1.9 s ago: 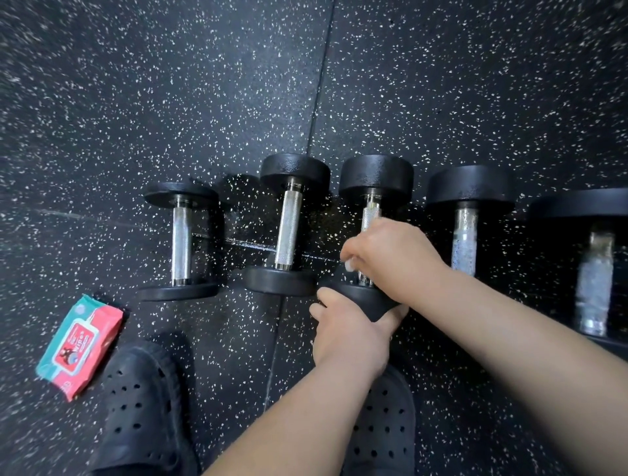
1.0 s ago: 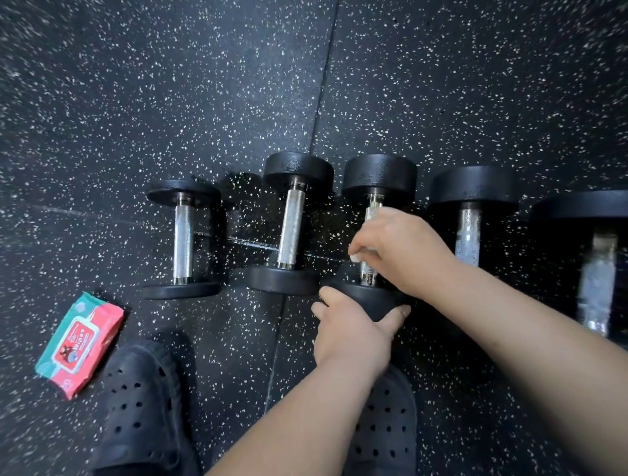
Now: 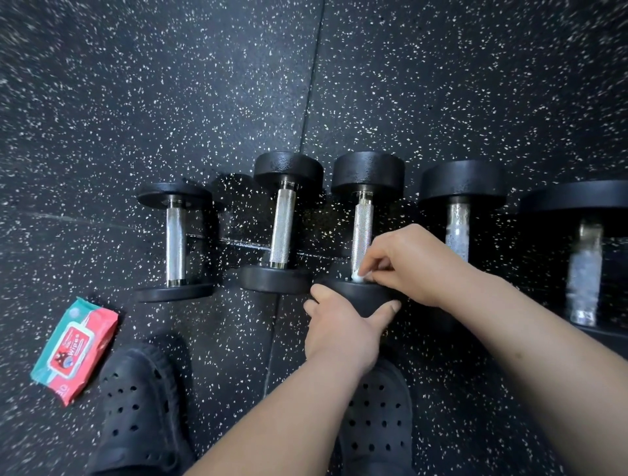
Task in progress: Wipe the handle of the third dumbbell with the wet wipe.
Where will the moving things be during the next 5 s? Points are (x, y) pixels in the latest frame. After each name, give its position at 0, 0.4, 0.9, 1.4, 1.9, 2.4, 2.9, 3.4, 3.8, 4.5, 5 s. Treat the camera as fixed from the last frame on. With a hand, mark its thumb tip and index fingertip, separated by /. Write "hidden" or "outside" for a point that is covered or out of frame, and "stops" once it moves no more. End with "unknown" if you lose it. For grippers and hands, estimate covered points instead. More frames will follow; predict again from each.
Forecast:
crumpled white wet wipe: (358, 277) (352, 278) (365, 278) (363, 277) (369, 277) (370, 276) (346, 276) (366, 273) hidden hidden (346, 253)
left hand: (399, 302)/(333, 298) (401, 302)/(336, 300) (391, 306)/(326, 300) (385, 313)/(321, 303) (367, 321)/(328, 296) (331, 331)/(382, 292) (343, 325)/(369, 285) (380, 321)/(317, 302) (359, 341)/(349, 292) (366, 327)/(337, 299) (376, 319)/(318, 291)
right hand: (366, 278)/(360, 278) (358, 276)/(354, 274) (374, 277)/(371, 273) (370, 280)/(369, 277) (370, 283)/(373, 262) (381, 286)/(367, 268) (380, 287)/(360, 268) (364, 278)/(368, 266) (352, 256)/(352, 268) (363, 260)/(353, 272) (369, 246)/(347, 248)

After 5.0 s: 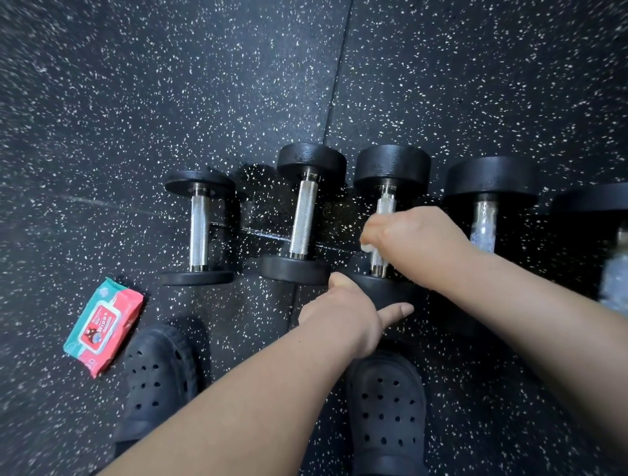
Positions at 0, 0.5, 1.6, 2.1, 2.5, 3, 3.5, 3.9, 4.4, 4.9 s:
crumpled white wet wipe: (367, 246) (362, 267) (397, 236) (394, 236) (396, 224) (392, 259) (369, 231) (367, 247) (387, 246) (392, 260)
left hand: (395, 314)/(336, 284) (389, 315)/(345, 289) (407, 308)/(336, 294) (408, 307)/(334, 291) (406, 308)/(331, 290) (404, 308)/(334, 292) (407, 311)/(338, 297) (411, 307)/(341, 302) (410, 306)/(340, 300) (411, 304)/(339, 294)
right hand: (391, 241)/(367, 242) (377, 267)/(354, 267) (395, 237)/(395, 233) (395, 235)/(394, 237) (392, 221)/(396, 218) (389, 260)/(394, 260) (373, 237)/(376, 239) (377, 242)/(379, 249) (400, 240)/(406, 244) (391, 261)/(395, 258)

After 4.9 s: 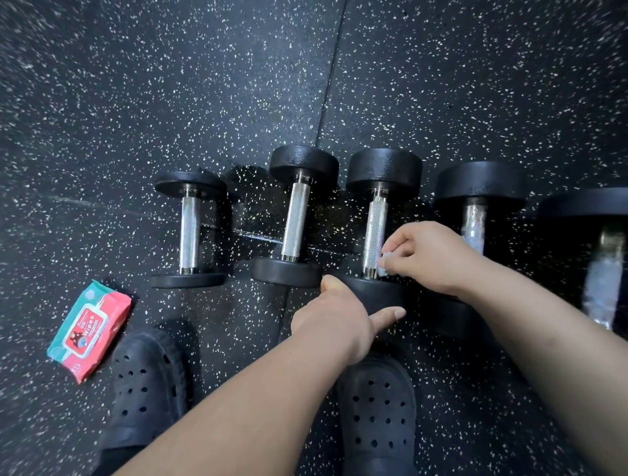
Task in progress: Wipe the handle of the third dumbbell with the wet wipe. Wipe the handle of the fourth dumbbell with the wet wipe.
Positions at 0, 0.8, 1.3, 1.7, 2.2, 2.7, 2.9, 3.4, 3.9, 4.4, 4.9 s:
crumpled white wet wipe: (383, 263) (387, 261) (347, 266) (370, 261) (414, 252) (546, 284) (544, 251) (493, 232) (522, 224) (503, 216) (479, 218)
left hand: (401, 307)/(330, 297) (402, 309)/(328, 295) (404, 312)/(334, 301) (405, 309)/(332, 297) (392, 303)/(330, 273) (589, 309)/(483, 279) (543, 273)/(537, 297) (485, 242)/(504, 247) (466, 273)/(453, 265) (505, 298)/(413, 288) (487, 325)/(426, 300)
right hand: (382, 264)/(386, 261) (364, 278)/(380, 263) (347, 262)/(353, 262) unknown

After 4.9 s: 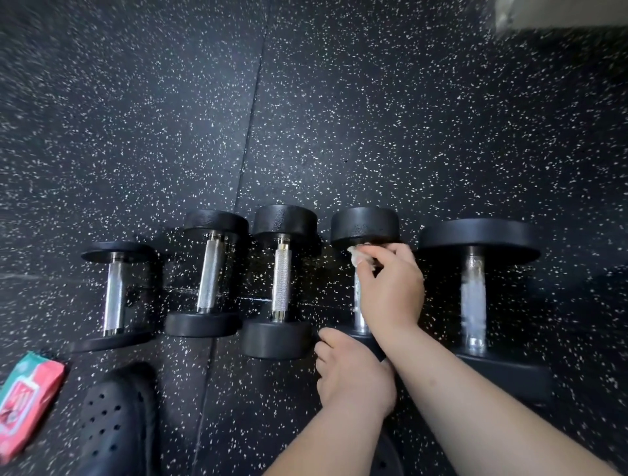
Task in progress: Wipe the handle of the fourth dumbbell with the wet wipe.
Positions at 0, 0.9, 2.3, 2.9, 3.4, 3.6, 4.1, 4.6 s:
crumpled white wet wipe: (358, 256) (364, 248) (365, 250) (378, 250) (349, 253) (349, 252) (351, 253) (354, 255)
left hand: (384, 354)/(331, 336) (368, 362)/(331, 336) (383, 354)/(329, 334) (398, 350)/(333, 337) (403, 350)/(333, 336) (401, 349)/(334, 336) (401, 350)/(333, 335) (386, 353)/(332, 337)
right hand: (363, 255)/(359, 250) (369, 240)/(372, 249) (373, 247)/(373, 250) (376, 255)/(367, 261) (373, 255)/(351, 256) (373, 255)/(354, 257) (373, 253)/(362, 263) (360, 253)/(363, 259)

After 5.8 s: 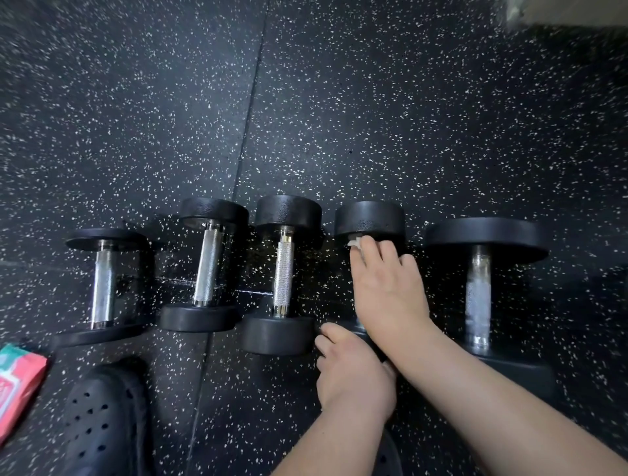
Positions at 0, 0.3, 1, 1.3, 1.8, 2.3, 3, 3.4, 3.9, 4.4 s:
crumpled white wet wipe: (355, 243) (353, 242) (359, 245) (366, 247) (377, 247) (381, 256) (355, 255) (365, 261) (361, 269) (356, 273)
left hand: (380, 358)/(330, 329) (370, 360)/(330, 330) (380, 359)/(329, 328) (383, 357)/(331, 330) (385, 355)/(334, 332) (401, 349)/(338, 334) stops
right hand: (369, 275)/(362, 253) (366, 273)/(361, 254) (365, 273)/(366, 251) (369, 274)/(367, 249) (377, 276)/(372, 253) (384, 258)/(371, 267) (373, 255)/(363, 261) (378, 260)/(367, 255) (386, 255)/(363, 264) (392, 257)/(368, 278)

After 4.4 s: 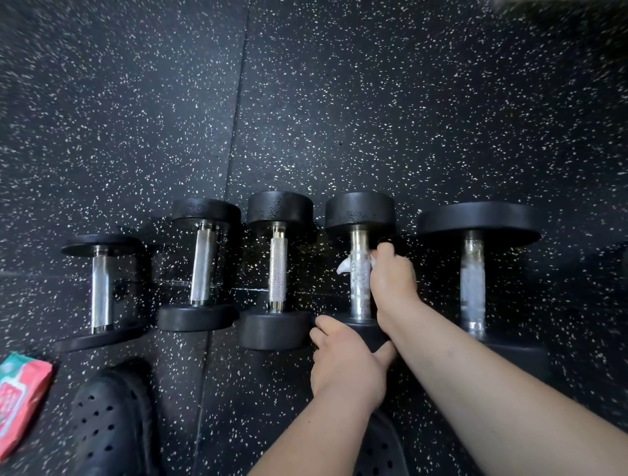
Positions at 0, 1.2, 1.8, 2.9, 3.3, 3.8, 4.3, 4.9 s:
crumpled white wet wipe: (349, 265) (357, 262) (348, 259) (344, 269) (355, 255) (359, 254) (349, 263) (348, 261)
right hand: (384, 247)/(362, 269) (351, 272)/(355, 260) (364, 267)/(354, 263) (346, 268)/(344, 264) (367, 259)/(368, 255) (365, 255)/(368, 259) (373, 257)/(348, 262) (381, 249)/(362, 264)

